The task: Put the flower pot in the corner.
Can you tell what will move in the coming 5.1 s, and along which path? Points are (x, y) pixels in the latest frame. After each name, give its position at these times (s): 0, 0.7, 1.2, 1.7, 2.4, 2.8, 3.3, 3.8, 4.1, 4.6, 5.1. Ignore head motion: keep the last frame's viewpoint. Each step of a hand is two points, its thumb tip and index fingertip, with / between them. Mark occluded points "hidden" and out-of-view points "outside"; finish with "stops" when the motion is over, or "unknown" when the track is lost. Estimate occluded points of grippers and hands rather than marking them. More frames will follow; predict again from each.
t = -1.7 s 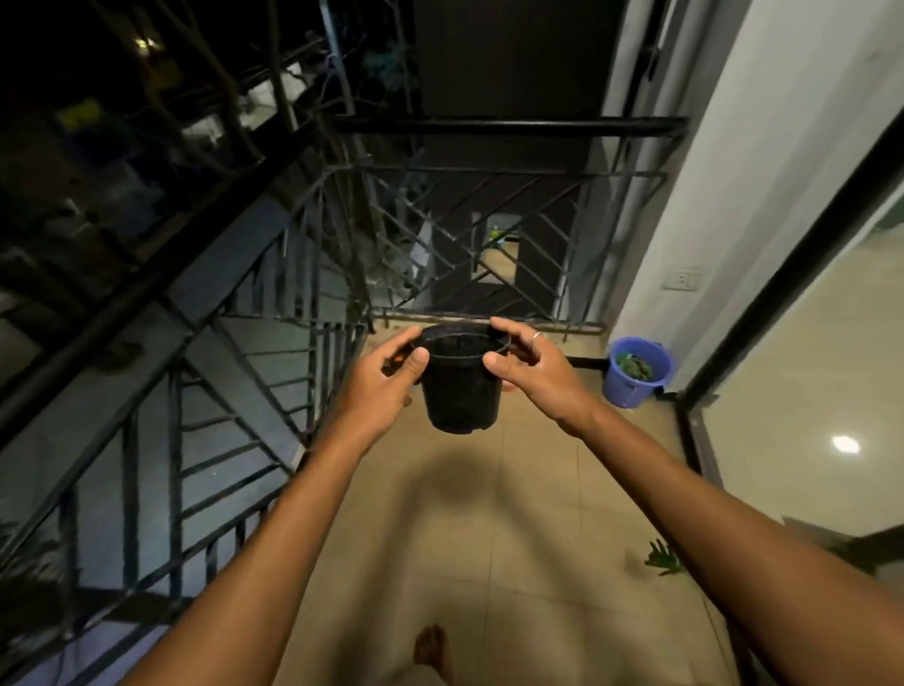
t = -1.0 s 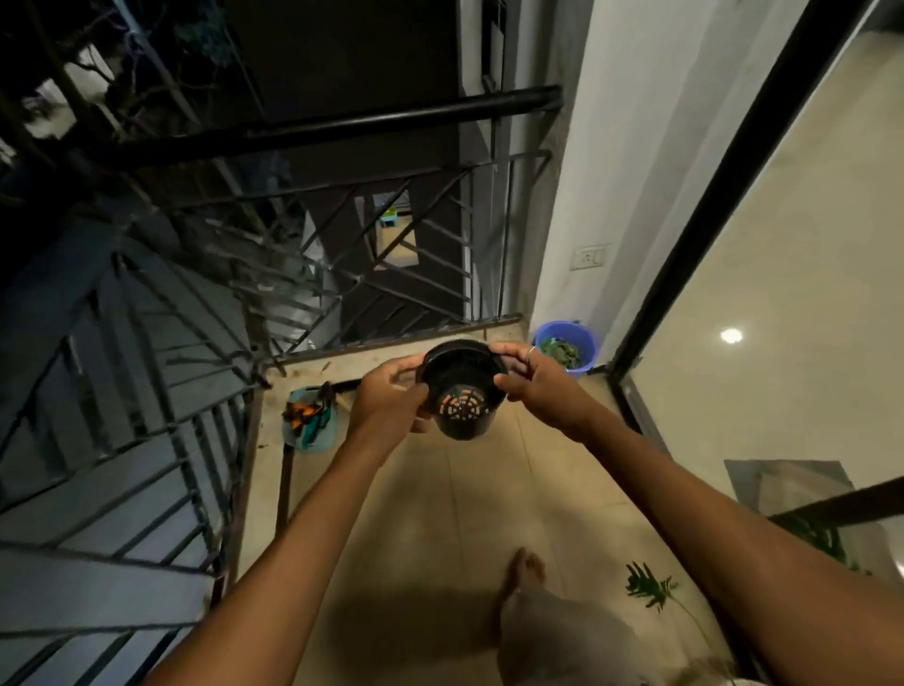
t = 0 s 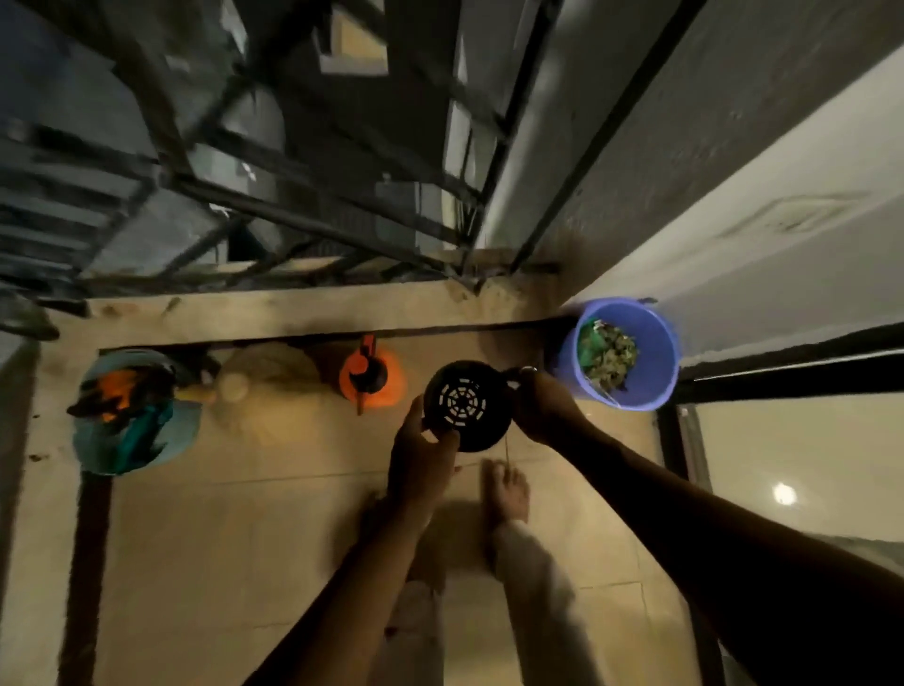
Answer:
black plastic flower pot: (468, 406) (441, 366) stops
left hand: (458, 428)/(427, 391) (446, 386)/(425, 363) (452, 355)/(440, 335) (215, 224)/(191, 192) unknown
right hand: (504, 395)/(499, 384) (478, 403)/(478, 390) (460, 379)/(469, 390) (272, 52)/(283, 64) unknown

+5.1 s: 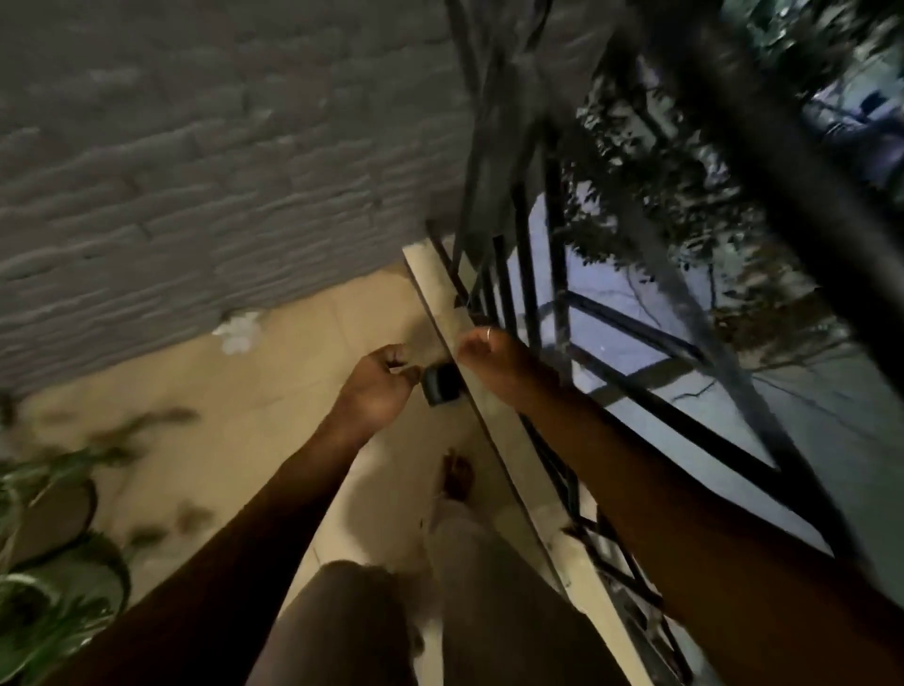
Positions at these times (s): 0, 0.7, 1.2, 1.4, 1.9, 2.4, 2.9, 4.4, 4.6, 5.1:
black plastic flower pot: (442, 383) (437, 384) (429, 361) (435, 337) (508, 322) outside outside hidden hidden hidden
left hand: (420, 367)/(418, 357) (429, 381)/(426, 368) (428, 351)/(422, 354) (431, 323)/(416, 326) (498, 282)/(508, 245) (833, 683)/outside unknown
right hand: (460, 352)/(455, 345) (431, 376)/(441, 366) (436, 355)/(438, 351) (435, 327)/(457, 304) (533, 322)/(581, 278) outside unknown

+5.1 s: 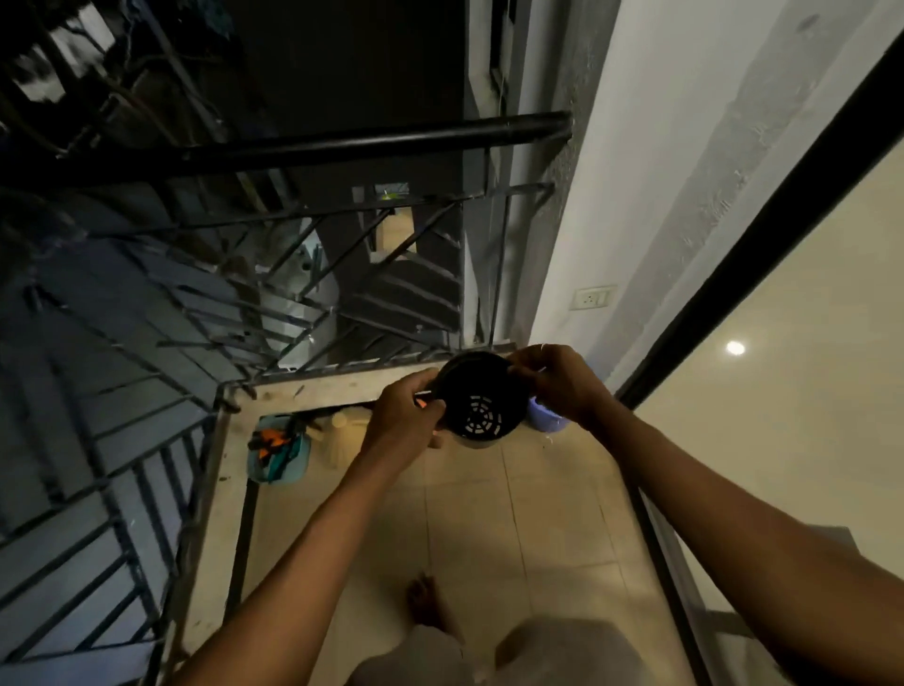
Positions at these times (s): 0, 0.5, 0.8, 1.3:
black plastic flower pot: (479, 397) (522, 345) (513, 364) (495, 409)
left hand: (439, 401)/(439, 366) (498, 349)/(488, 343) (500, 370)/(493, 364) (490, 415)/(480, 412)
right hand: (515, 369)/(507, 366) (543, 332)/(531, 323) (519, 366)/(514, 354) (497, 412)/(499, 397)

